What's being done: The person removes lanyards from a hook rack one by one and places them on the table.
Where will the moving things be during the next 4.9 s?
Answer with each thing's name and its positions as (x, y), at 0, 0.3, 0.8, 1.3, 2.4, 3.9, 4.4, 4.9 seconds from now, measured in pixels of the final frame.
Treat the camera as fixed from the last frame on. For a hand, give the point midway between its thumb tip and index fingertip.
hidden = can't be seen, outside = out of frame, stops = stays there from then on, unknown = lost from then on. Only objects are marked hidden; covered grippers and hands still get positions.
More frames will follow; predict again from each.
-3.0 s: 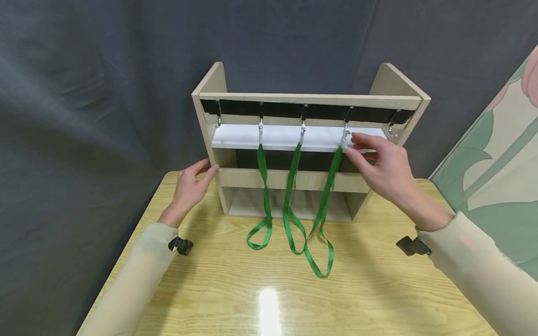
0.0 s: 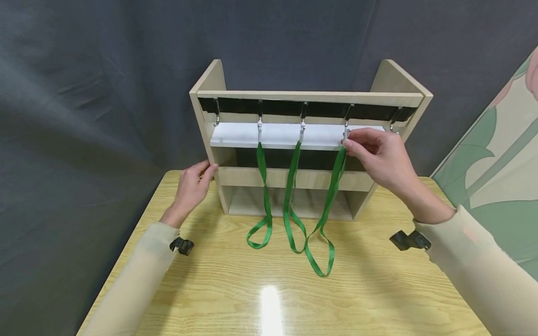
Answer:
green lanyard with white clip: (329, 201) (329, 201) (331, 201) (334, 201) (367, 195) hidden hidden (439, 223)
right hand: (351, 142) (352, 142) (352, 143) (359, 144) (408, 135) unknown

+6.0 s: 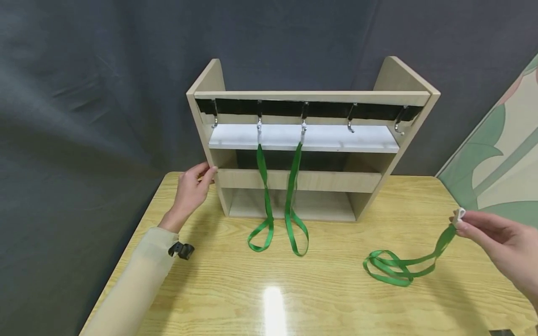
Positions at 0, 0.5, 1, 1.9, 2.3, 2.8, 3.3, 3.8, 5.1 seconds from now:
green lanyard with white clip: (409, 263) (405, 268) (403, 266) (398, 273) (400, 275) stops
right hand: (463, 220) (426, 227) (407, 237) (396, 257) (396, 261) (391, 261) (390, 248) (388, 227) (337, 163)

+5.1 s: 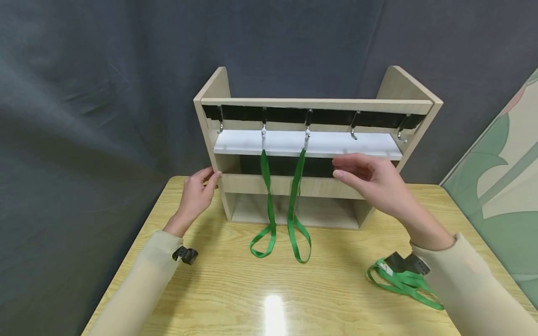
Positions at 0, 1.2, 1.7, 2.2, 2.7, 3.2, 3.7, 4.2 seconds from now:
green lanyard with white clip: (293, 199) (293, 198) (293, 199) (296, 199) (305, 202) (321, 206) (344, 195) (352, 178)
right hand: (340, 169) (309, 146) (310, 147) (312, 151) (326, 156) (348, 152) (376, 138) (386, 130)

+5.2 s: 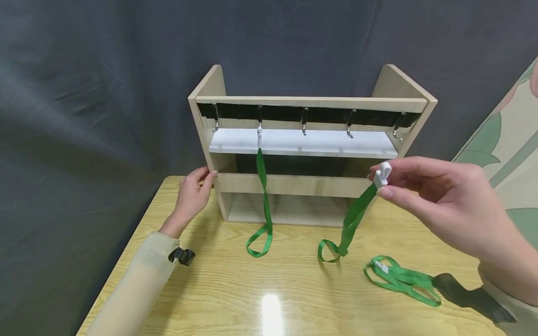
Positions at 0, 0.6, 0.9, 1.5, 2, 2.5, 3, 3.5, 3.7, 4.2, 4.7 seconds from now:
green lanyard with white clip: (351, 222) (337, 252) (334, 255) (338, 264) (333, 265) (333, 265) (330, 270) (328, 276) (327, 277) (326, 282) (326, 282)
right hand: (389, 187) (368, 213) (361, 217) (355, 216) (348, 218) (343, 222) (340, 237) (334, 254) (331, 257) (327, 271) (329, 271)

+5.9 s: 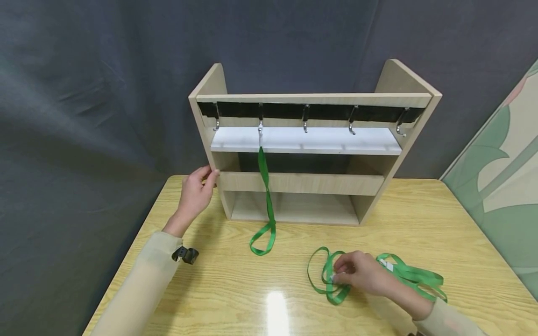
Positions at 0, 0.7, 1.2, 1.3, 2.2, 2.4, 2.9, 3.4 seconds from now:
right hand: (339, 276) (325, 235) (295, 187) (292, 179) (265, 144) (265, 142) (262, 144) (263, 148)

